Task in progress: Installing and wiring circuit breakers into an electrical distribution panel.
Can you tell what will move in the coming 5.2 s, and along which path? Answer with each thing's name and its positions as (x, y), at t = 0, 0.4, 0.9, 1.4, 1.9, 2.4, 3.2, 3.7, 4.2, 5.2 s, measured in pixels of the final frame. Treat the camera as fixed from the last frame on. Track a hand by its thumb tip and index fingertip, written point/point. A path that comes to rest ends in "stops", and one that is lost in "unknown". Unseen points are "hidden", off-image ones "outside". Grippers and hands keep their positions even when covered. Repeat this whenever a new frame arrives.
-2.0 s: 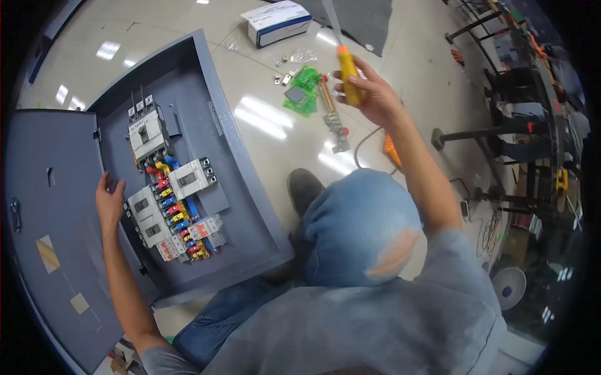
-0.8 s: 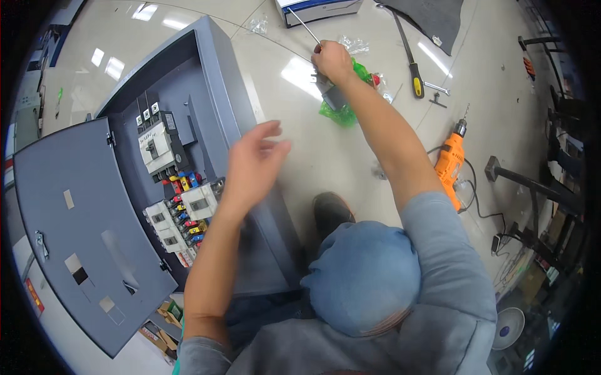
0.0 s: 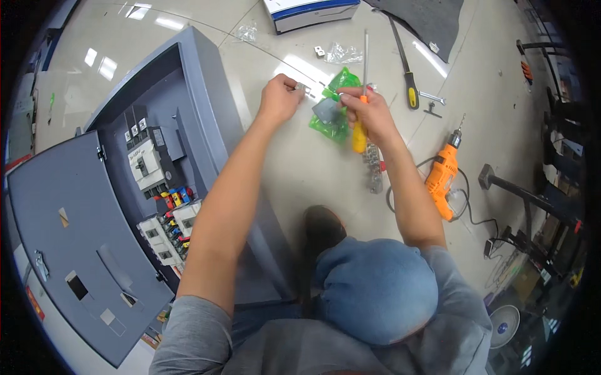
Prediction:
yellow screwdriver with orange collar: (363, 98) (338, 107) (320, 125) (128, 151) (90, 223) (124, 270) (122, 273) (118, 276) (122, 275) (119, 279)
small metal terminal lug: (302, 88) (300, 102) (286, 115) (114, 153) (124, 244) (128, 244) (130, 242) (144, 228) (150, 220) (144, 230)
left hand: (297, 94)/(294, 83) (301, 114)/(294, 96) (283, 135)/(274, 116) (98, 191)/(103, 157) (122, 246)/(122, 234) (125, 246)/(126, 237) (127, 243)/(128, 234) (143, 230)/(142, 224) (149, 224)/(152, 219) (141, 233)/(140, 225)
right hand: (343, 95)/(339, 95) (312, 108)/(307, 102) (288, 129)/(289, 114) (108, 169)/(121, 153) (98, 231)/(86, 208) (123, 273)/(118, 260) (123, 275)/(117, 265) (111, 273)/(105, 268) (111, 274)/(109, 266) (109, 280)/(104, 270)

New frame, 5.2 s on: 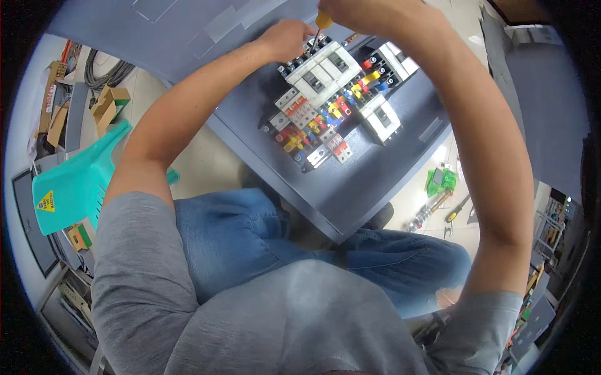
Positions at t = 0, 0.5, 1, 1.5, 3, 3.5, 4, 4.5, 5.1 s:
yellow screwdriver with orange collar: (322, 24) (315, 25) (318, 23) hidden (452, 225) (435, 198) (430, 218) (379, 247) (386, 248)
small metal terminal lug: hidden hidden hidden hidden (446, 166) hidden hidden hidden (441, 179)
left hand: (303, 42)/(308, 38) (301, 44)/(297, 50) (300, 50)/(299, 53) (296, 48)/(296, 51) (435, 115)/(446, 100) (438, 178)/(439, 166) (430, 165)/(428, 152) (436, 169)/(442, 155) (449, 178)/(446, 175)
right hand: (320, 2)/(344, 2) outside outside/(335, 4) (326, 15)/(326, 12) (452, 217)/(446, 218) (433, 194)/(430, 196) (429, 211)/(425, 214) (381, 240)/(383, 242) (387, 243)/(386, 246)

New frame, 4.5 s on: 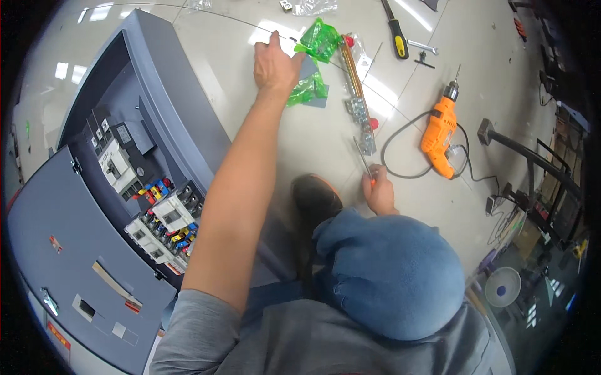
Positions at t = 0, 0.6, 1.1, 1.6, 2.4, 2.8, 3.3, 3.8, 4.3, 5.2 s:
yellow screwdriver with orange collar: (372, 180) (382, 170) (333, 117) (244, 153) (204, 170) (183, 176) (214, 204) (215, 208) (207, 213) (212, 195)
small metal terminal lug: hidden (289, 83) (280, 140) (227, 159) (209, 173) (209, 168) (221, 159) (215, 158) (213, 163) (208, 156)
left hand: (294, 53)/(274, 37) (280, 81)/(284, 72) (277, 164)/(276, 144) (229, 181)/(224, 164) (220, 190)/(209, 178) (214, 180)/(213, 172) (222, 168)/(223, 160) (217, 167)/(219, 161) (216, 167)/(215, 165) (209, 164)/(204, 161)
right hand: (365, 174)/(373, 168) (375, 168)/(381, 166) (309, 123)/(303, 118) (220, 172)/(219, 156) (209, 200)/(204, 174) (217, 196)/(190, 161) (239, 216)/(223, 187) (238, 218)/(222, 191) (232, 219)/(214, 201) (243, 197)/(221, 187)

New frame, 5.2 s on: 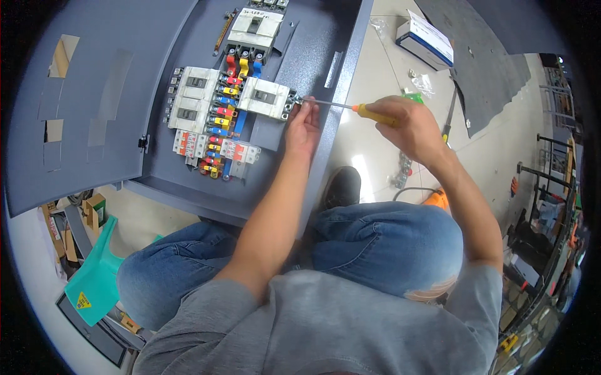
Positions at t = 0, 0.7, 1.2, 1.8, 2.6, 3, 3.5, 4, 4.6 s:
yellow screwdriver with orange collar: (357, 109) (338, 98) (317, 87) hidden hidden hidden hidden hidden (408, 94)
left hand: (304, 104)/(301, 100) (299, 99)/(304, 95) (300, 99)/(301, 97) (299, 100)/(301, 97) (300, 95)/(303, 91) (303, 97)/(308, 95) (299, 76)/(291, 71) (304, 92)/(303, 86) (287, 134)/(284, 126)
right hand: (383, 124)/(373, 110) (309, 84)/(312, 79) (323, 78)/(306, 69) (304, 64)/(301, 63) (304, 59)/(306, 57) (301, 64)/(301, 61) (305, 42)/(329, 41) (316, 92)/(314, 79) (431, 114)/(420, 108)

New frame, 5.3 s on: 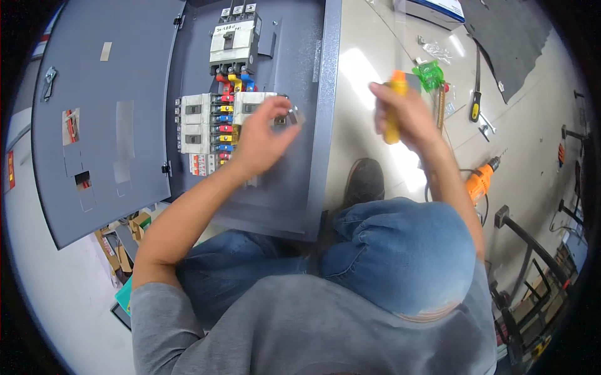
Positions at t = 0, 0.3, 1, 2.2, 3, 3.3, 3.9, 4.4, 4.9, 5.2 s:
yellow screwdriver with orange collar: (398, 78) (346, 81) (348, 60) (367, 95) (334, 102) (329, 94) hidden hidden hidden hidden
small metal terminal lug: (294, 115) (308, 105) (313, 87) (289, 93) (293, 106) (291, 102) stops
left hand: (292, 126)/(290, 104) (308, 119)/(307, 90) (315, 97)/(319, 88) (295, 98)/(300, 91) (300, 106)/(302, 105) (300, 105)/(304, 102) (302, 101)/(306, 94) (298, 101)/(303, 91) stops
right hand: (372, 94)/(367, 97) (317, 107)/(317, 107) (331, 94)/(334, 83) (397, 109)/(397, 92) (371, 116)/(361, 99) (368, 103)/(351, 90) (273, 78)/(262, 63) (232, 91)/(236, 83) (230, 68)/(248, 59) (231, 85)/(234, 77)

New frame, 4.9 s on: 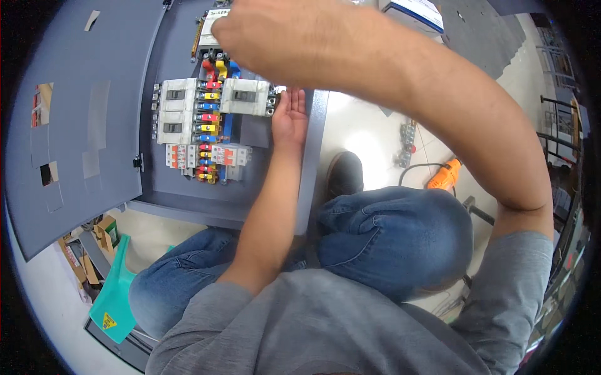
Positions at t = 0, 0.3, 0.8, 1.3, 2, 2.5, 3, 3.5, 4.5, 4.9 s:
yellow screwdriver with orange collar: hidden hidden hidden hidden hidden (451, 34) (421, 96) (414, 83) (421, 89) (434, 94)
left hand: (281, 92)/(285, 85) (282, 90)/(286, 83) (282, 91)/(287, 83) (281, 92)/(287, 84) (287, 87)/(300, 79) (335, 92)/(310, 83) (388, 90)/(384, 77) (397, 85)/(398, 81) (407, 85)/(407, 83) (409, 80)/(407, 77)
right hand: (257, 42)/(273, 37) (254, 60)/(254, 53) (248, 66)/(246, 59) (251, 59)/(257, 54) (251, 65)/(246, 63) (438, 42)/(437, 40) (413, 103)/(421, 105) (406, 89)/(412, 93) (411, 89)/(408, 93) (422, 88)/(417, 88)

